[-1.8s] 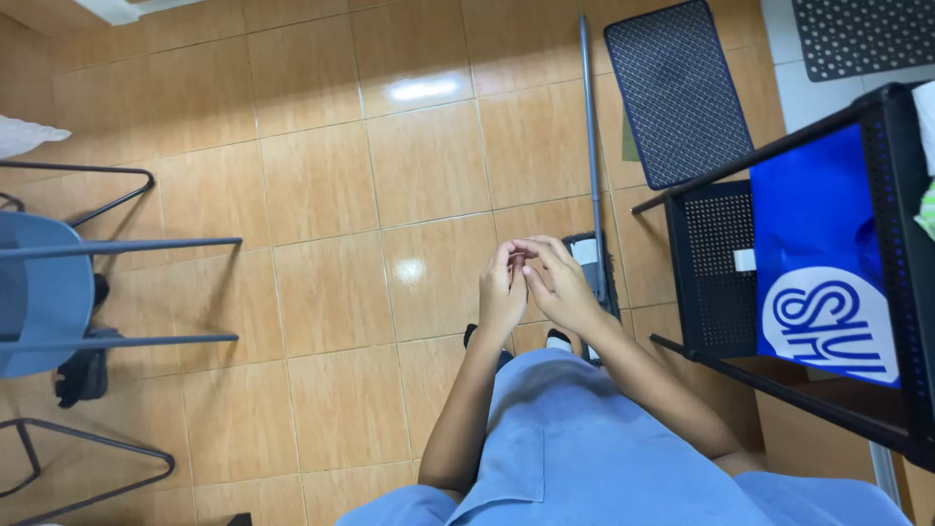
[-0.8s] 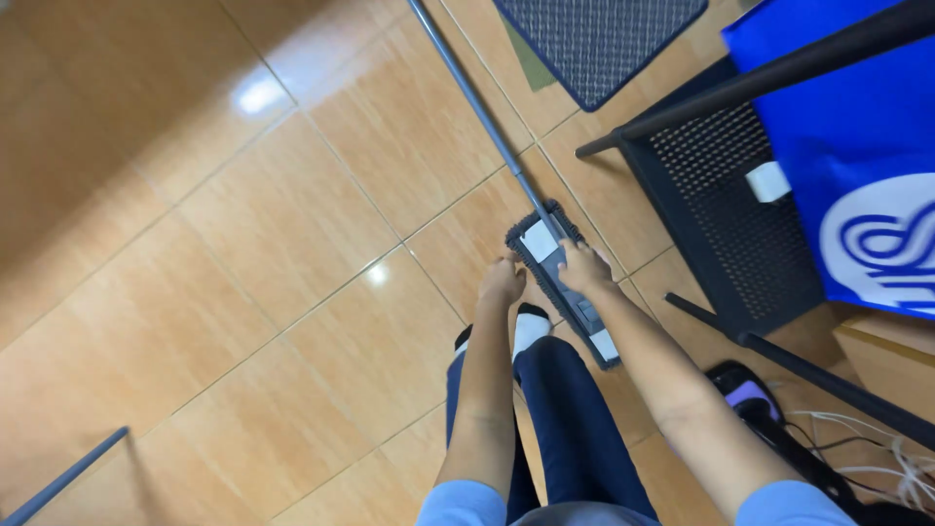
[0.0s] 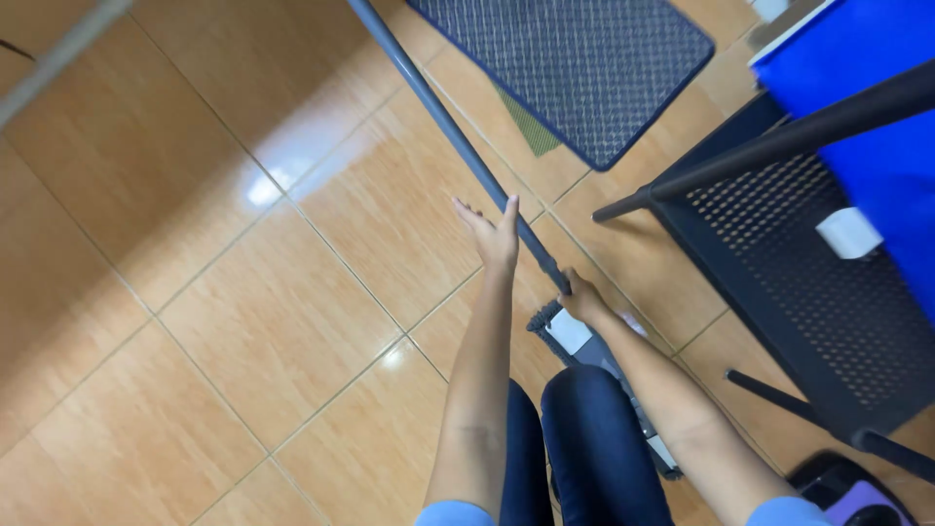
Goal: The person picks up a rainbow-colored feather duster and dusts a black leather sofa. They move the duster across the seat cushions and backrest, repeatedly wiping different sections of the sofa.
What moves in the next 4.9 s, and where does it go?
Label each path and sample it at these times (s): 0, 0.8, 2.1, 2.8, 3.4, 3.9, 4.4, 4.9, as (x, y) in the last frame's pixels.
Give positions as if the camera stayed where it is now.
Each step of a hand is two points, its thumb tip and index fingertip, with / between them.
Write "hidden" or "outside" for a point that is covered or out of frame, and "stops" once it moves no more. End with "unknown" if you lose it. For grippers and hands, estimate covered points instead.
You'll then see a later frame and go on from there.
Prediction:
grey flat mop: (489, 183) (863, 525) outside outside outside outside outside outside
left hand: (514, 197)/(452, 198) outside outside outside outside outside outside outside
right hand: (564, 291)/(562, 277) (745, 475)/(757, 423) outside outside outside outside outside outside

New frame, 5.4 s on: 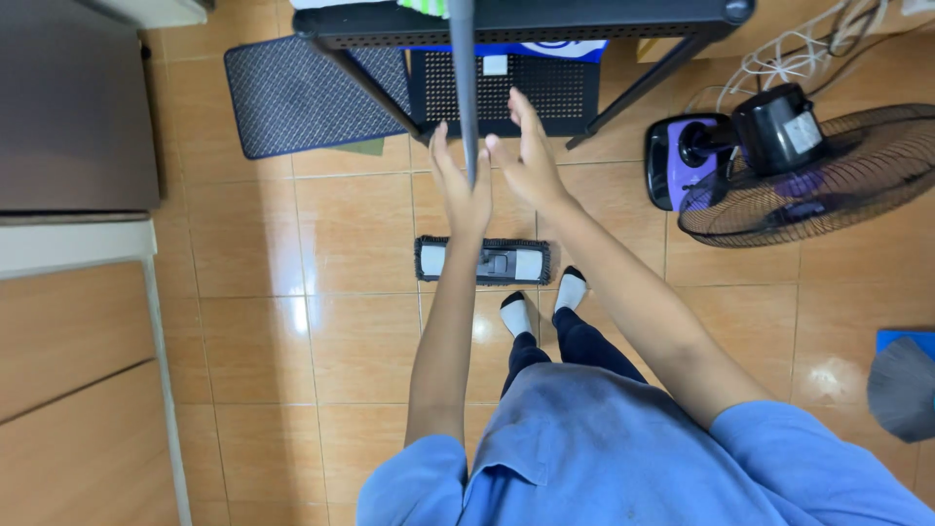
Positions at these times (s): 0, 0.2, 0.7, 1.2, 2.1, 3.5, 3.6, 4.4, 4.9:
left hand: (483, 151)/(441, 125) (524, 198)/(513, 165) (696, 342)/(719, 325) outside outside outside outside outside outside
right hand: (490, 138)/(517, 89) (531, 196)/(549, 148) (705, 367)/(735, 345) outside outside outside outside outside outside

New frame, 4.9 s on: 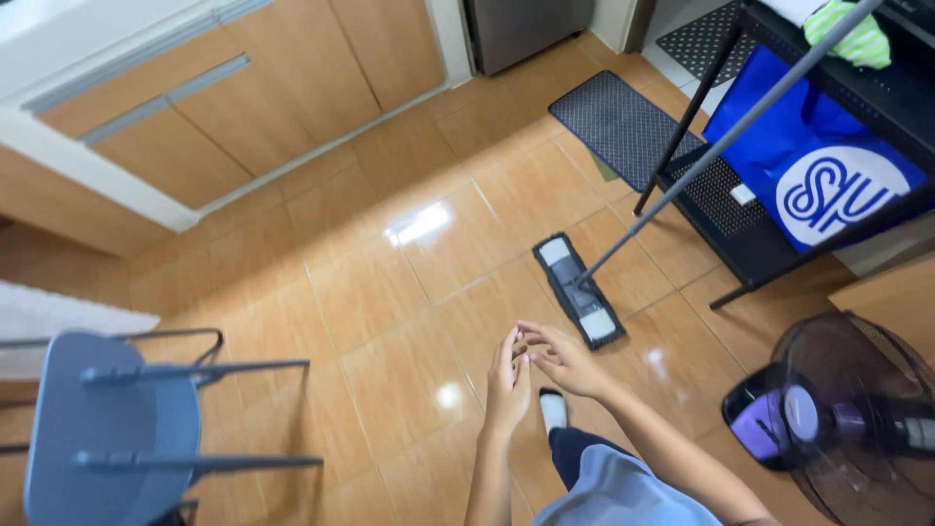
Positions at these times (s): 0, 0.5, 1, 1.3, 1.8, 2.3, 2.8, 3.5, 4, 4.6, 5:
rainbow feather duster: hidden hidden hidden hidden outside outside outside outside (452, 41) (383, 143) (270, 315)
left hand: (524, 358)/(515, 331) (490, 174)/(485, 160) outside outside outside outside outside outside (477, 39)/(487, 36) (390, 128)/(398, 119) (322, 250)/(332, 236)
right hand: (530, 361)/(520, 326) (493, 171)/(484, 151) outside outside outside outside outside (543, 11)/(549, 4) (510, 53)/(513, 50) (423, 121)/(424, 119) (368, 222)/(370, 219)

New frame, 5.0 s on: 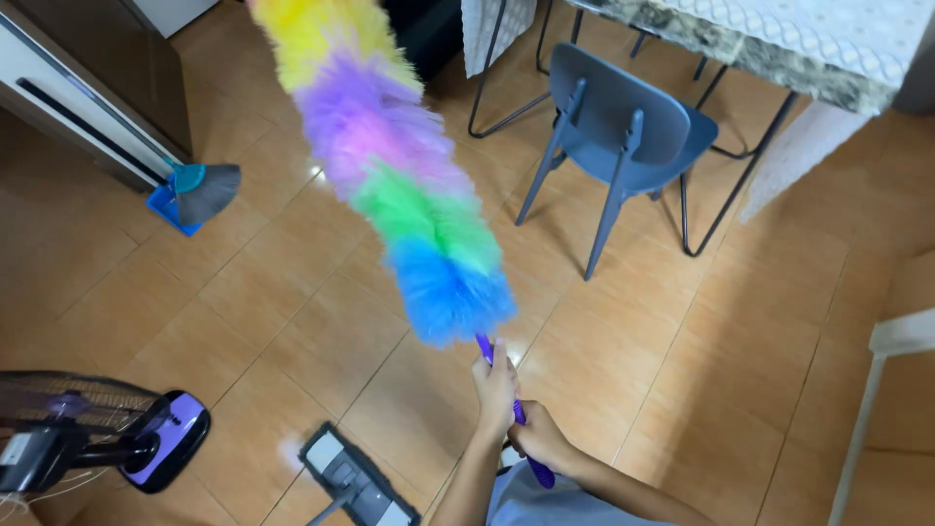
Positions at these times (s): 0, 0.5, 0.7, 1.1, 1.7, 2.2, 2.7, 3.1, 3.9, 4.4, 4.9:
rainbow feather duster: (416, 216) (423, 41) outside outside outside outside outside outside outside outside outside
left hand: (499, 340)/(504, 363) (489, 159)/(485, 164) (475, 124)/(469, 123) (437, 63)/(439, 67) outside outside outside outside outside outside outside
right hand: (509, 423)/(509, 428) (486, 214)/(492, 218) (473, 156)/(477, 158) (435, 77)/(433, 77) outside outside outside outside outside outside outside

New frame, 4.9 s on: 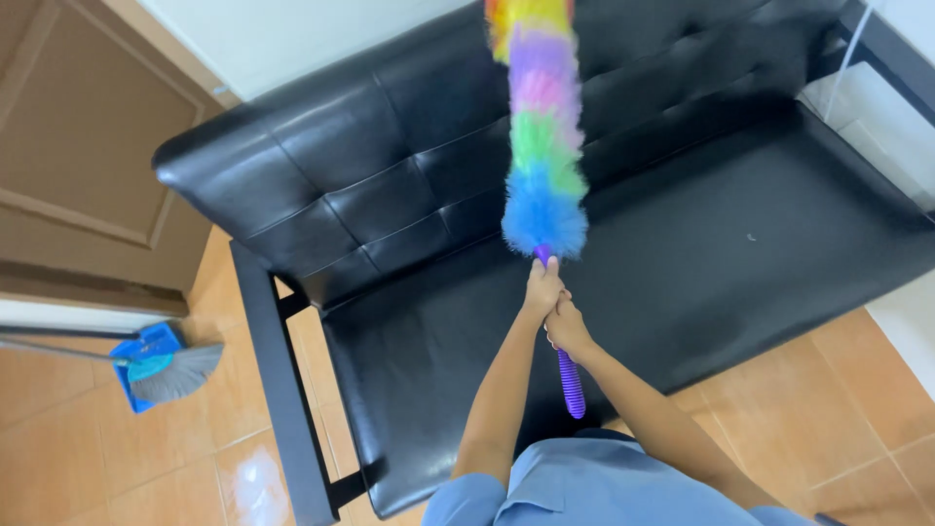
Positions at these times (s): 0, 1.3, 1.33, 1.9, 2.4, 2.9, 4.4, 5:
rainbow feather duster: (544, 149) (705, 71) (731, 60) outside (883, 8) (762, 63) (662, 181) (433, 292)
left hand: (550, 258)/(549, 262) (745, 165)/(733, 175) (757, 160)/(744, 172) (873, 122)/(859, 134) (867, 122)/(851, 134) (799, 156)/(797, 167) (656, 286)/(656, 284) (580, 357)/(577, 353)
right hand: (544, 296)/(541, 296) (776, 191)/(760, 196) (784, 186)/(769, 195) (919, 143)/(896, 143) (908, 141)/(888, 147) (834, 184)/(822, 178) (809, 170)/(775, 159) (528, 289)/(512, 279)

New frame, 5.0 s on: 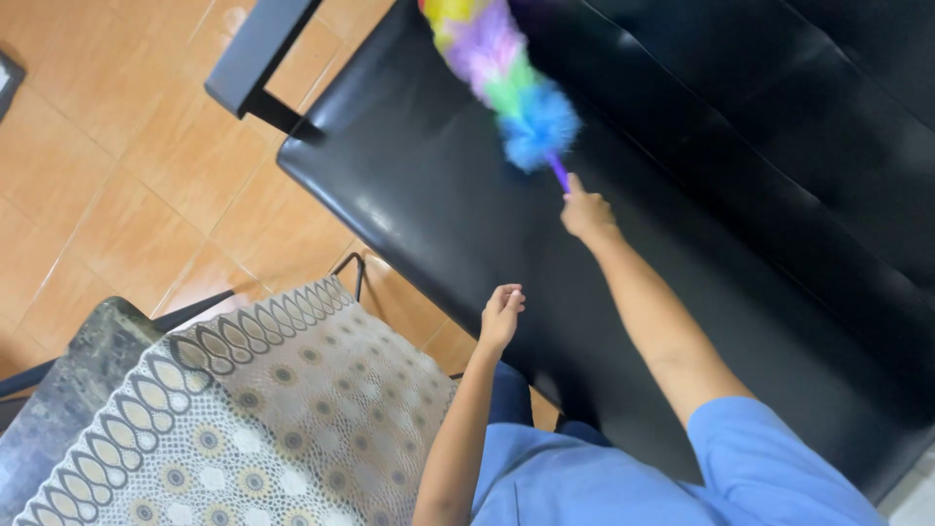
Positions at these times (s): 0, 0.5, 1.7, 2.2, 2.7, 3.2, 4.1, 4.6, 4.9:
rainbow feather duster: (514, 91) (465, 111) (348, 277) (506, 209) (660, 281) (694, 263) (553, 197) (678, 369) (678, 377)
left hand: (517, 291)/(520, 286) (488, 287)/(493, 284) (476, 294)/(484, 297) (531, 310)/(539, 321) (619, 371)/(623, 379) (728, 383)/(735, 382) (610, 327)/(598, 319) (626, 498)/(615, 487) (644, 503)/(630, 488)
right hand: (568, 204)/(573, 179) (548, 212)/(548, 184) (488, 333)/(475, 312) (532, 348)/(534, 318) (627, 420)/(638, 387) (751, 425)/(744, 383) (603, 360)/(603, 345) outside/(605, 521) outside

